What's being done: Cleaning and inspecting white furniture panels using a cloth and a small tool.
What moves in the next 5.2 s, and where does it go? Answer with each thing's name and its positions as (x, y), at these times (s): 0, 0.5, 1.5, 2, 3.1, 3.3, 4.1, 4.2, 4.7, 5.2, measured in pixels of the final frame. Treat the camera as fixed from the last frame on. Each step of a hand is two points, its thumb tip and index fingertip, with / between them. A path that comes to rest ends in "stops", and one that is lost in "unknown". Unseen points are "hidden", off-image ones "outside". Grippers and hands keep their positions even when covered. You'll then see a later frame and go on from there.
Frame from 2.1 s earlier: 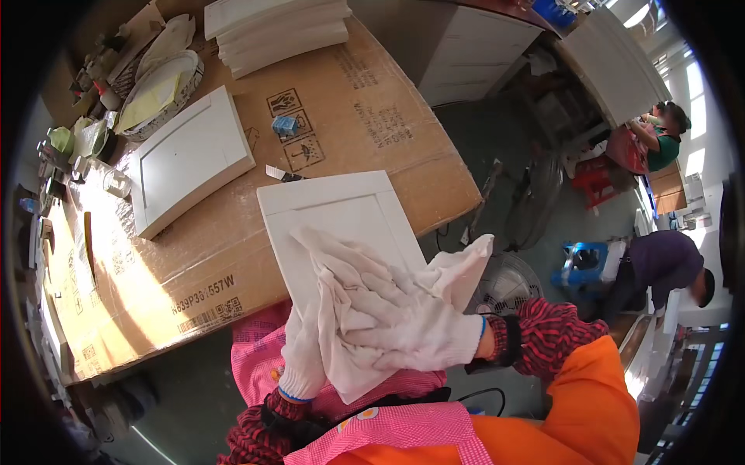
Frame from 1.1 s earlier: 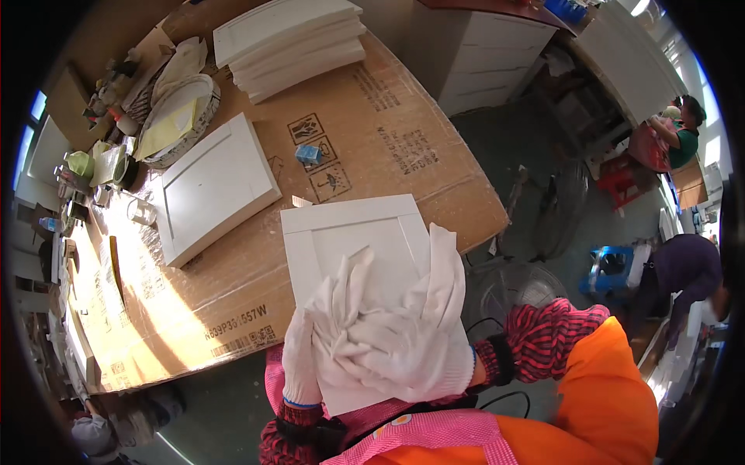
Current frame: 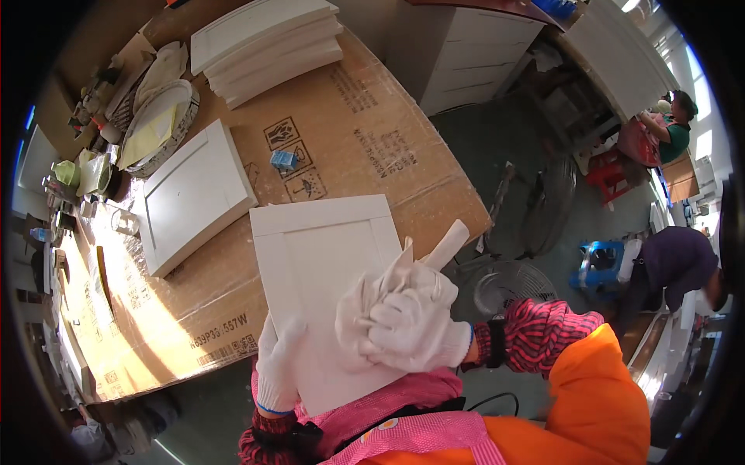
white cabinet door panel: (341, 296) (345, 305) (345, 297) (360, 301) (361, 302) (360, 303) (341, 336) (325, 354) (287, 380) (277, 377)
white wiping cloth: (390, 296) (361, 206) (452, 351) (403, 278) (330, 269) (338, 293) (391, 221) (372, 202) (312, 195) (312, 195)
small black-handled blade: (281, 218) (281, 218) (281, 218) (281, 218) (281, 218) (281, 218) (281, 218) (281, 218) (281, 213) (292, 275)
left hand: (297, 321)/(298, 296) (298, 331)/(300, 317) (295, 329)/(306, 313) (278, 335)/(307, 318) (303, 331)/(321, 318) (303, 332)/(313, 323) (274, 352)/(292, 341) (265, 368)/(284, 362) (233, 408)/(243, 401) (225, 407)/(244, 394)
right hand: (379, 352)/(372, 335) (363, 221)/(366, 207) (476, 346)/(462, 307) (389, 265)/(382, 253) (312, 323)/(309, 310) (322, 341)/(319, 325) (389, 193)/(396, 177) (371, 168)/(381, 149) (295, 211)/(306, 194) (301, 248)/(304, 237)

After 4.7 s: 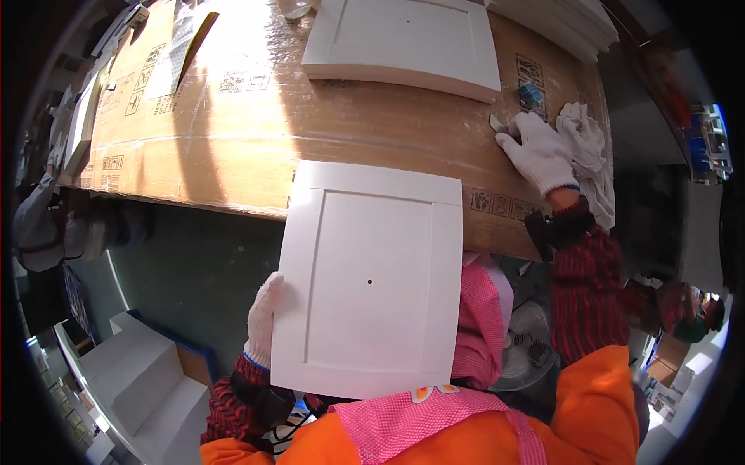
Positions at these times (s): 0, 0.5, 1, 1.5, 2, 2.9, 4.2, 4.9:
white cabinet door panel: (369, 281) (376, 275) (360, 243) (276, 253) (267, 259) (292, 257) (293, 256) (282, 256)
small black-handled blade: (504, 129) (524, 195) (477, 245) (439, 244) (373, 190) (365, 232) (355, 184) (370, 286)
left hand: (273, 278)/(291, 275) (274, 274)/(310, 270) (195, 296)/(254, 264) (171, 345)/(176, 328) (161, 316)/(120, 254) (160, 326)/(130, 282) (160, 335)/(143, 308) (160, 336)/(152, 317)
right hand: (502, 136)/(517, 131) (527, 177)/(526, 169) (475, 208)/(458, 192) (440, 224)/(416, 216) (368, 192)/(362, 182) (367, 240)/(367, 230) (356, 190)/(354, 191) (374, 293)/(370, 277)

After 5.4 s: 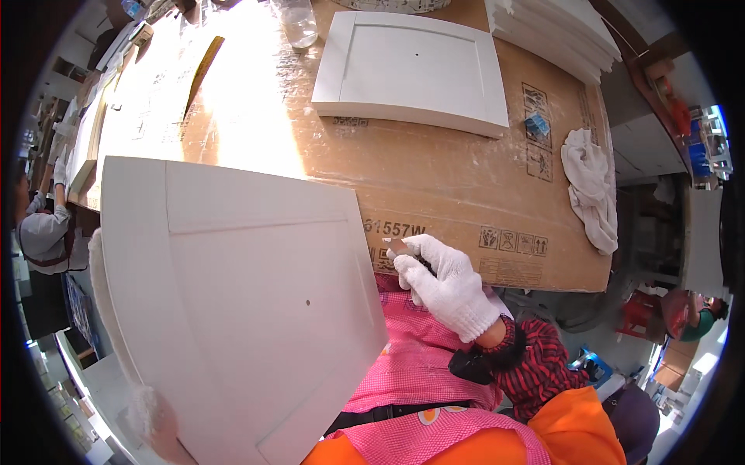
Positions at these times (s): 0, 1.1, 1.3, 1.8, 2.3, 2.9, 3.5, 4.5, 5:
white cabinet door panel: (291, 302) (301, 367) (299, 364) (295, 365) (312, 320) (314, 292) (272, 268) hidden hidden
small black-handled blade: (410, 256) (367, 275) (388, 320) (443, 334) (455, 285) (469, 257) (406, 299) (379, 337) (375, 329)
left hand: (175, 369)/(173, 358) (170, 354)/(179, 357) (167, 355)/(177, 357) (161, 354)/(174, 357) (164, 325)/(185, 333) (187, 288)/(228, 283) (236, 364)/(244, 337) unknown
right hand: (402, 255)/(391, 247) (388, 304)/(381, 277) (409, 329)/(392, 305) (422, 336)/(413, 316) (449, 293)/(444, 302) (475, 257)/(450, 268) (405, 311)/(387, 286) (381, 343)/(384, 335) (378, 339)/(380, 331)

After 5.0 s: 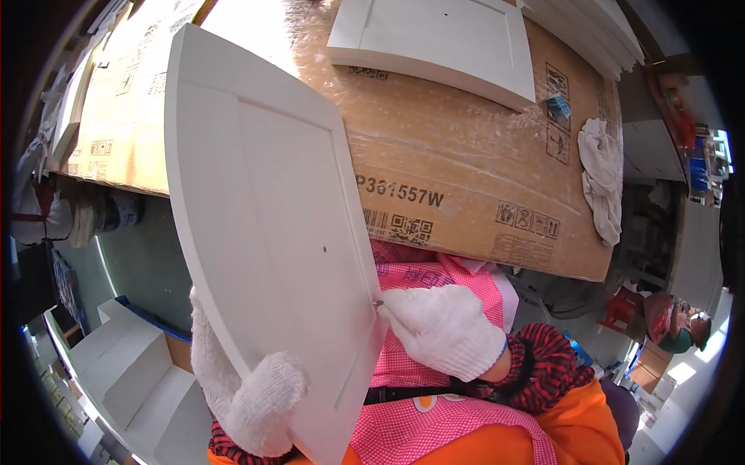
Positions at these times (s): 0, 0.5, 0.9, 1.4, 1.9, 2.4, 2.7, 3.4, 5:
white cabinet door panel: hidden (304, 250) (307, 249) (301, 249) (300, 249) (303, 246) (301, 247) (300, 240) (295, 312)
small black-handled blade: (382, 305) (384, 316) (385, 312) (380, 316) (378, 317) (382, 313) (418, 277) (426, 261) (429, 205)
right hand: (385, 317)/(387, 307) (387, 325)/(392, 316) (385, 322)/(391, 311) (386, 324)/(389, 315) (382, 323)/(387, 315) (385, 320)/(391, 313) (397, 285)/(394, 266) (405, 270)/(404, 255) (421, 209)/(405, 216)

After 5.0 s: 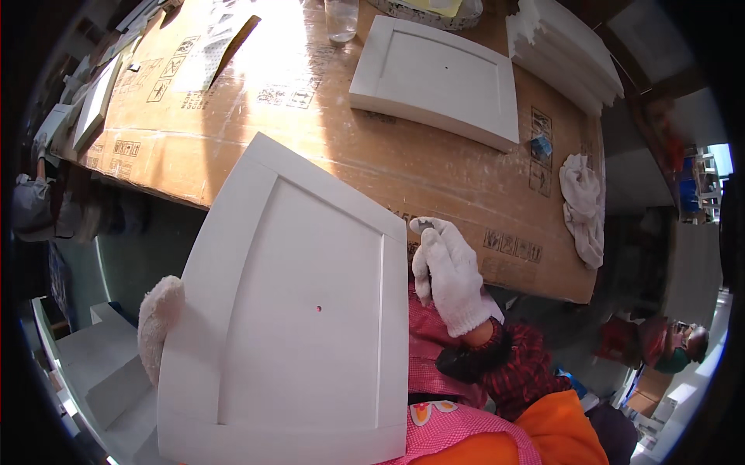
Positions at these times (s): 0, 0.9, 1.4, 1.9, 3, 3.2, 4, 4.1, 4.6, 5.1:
white cabinet door panel: (312, 309) (392, 283) (405, 290) (406, 295) (381, 300) (374, 302) (310, 285) (300, 278) (322, 312) (326, 314)
small black-handled blade: (426, 230) (416, 231) (412, 232) (413, 238) (414, 230) (407, 245) (417, 240) (434, 222) (435, 255) (399, 234)
left hand: (152, 306)/(175, 272) (411, 385)/(345, 246) (352, 361)/(326, 253) (358, 360)/(321, 256) (288, 352)/(265, 276) (278, 351)/(259, 286) (231, 381)/(195, 339) (226, 391)/(189, 356) (167, 357)/(171, 325) (173, 345)/(177, 309)
right hand: (419, 232)/(406, 239) (418, 234)/(421, 238) (416, 238)/(418, 245) (416, 241)/(421, 244) (416, 236)/(418, 240) (413, 249)/(413, 255) (411, 248)/(411, 206) (425, 228)/(437, 182) (430, 252)/(425, 248) (395, 237)/(392, 228)

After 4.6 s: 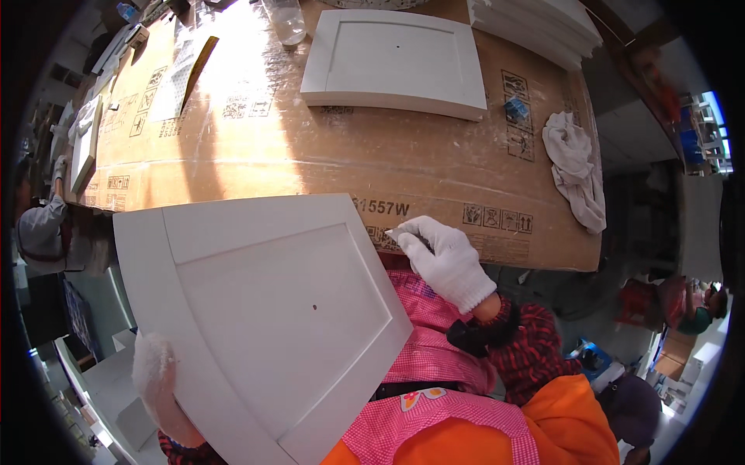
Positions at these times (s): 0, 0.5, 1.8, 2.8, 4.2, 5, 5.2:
small black-handled blade: (410, 238) (366, 222) (403, 308) (362, 230) hidden hidden hidden
left hand: (165, 363)/(166, 334) (169, 352)/(172, 320) (176, 362)/(145, 326) (178, 369)/(146, 331) (159, 359)/(147, 326) (158, 353)/(141, 315) (161, 357)/(139, 317)
right hand: (403, 235)/(400, 233) (361, 226)/(359, 216) (397, 313)/(389, 300) (370, 240)/(369, 226) (388, 256)/(379, 243) (408, 324)/(410, 318) (420, 311)/(414, 302)

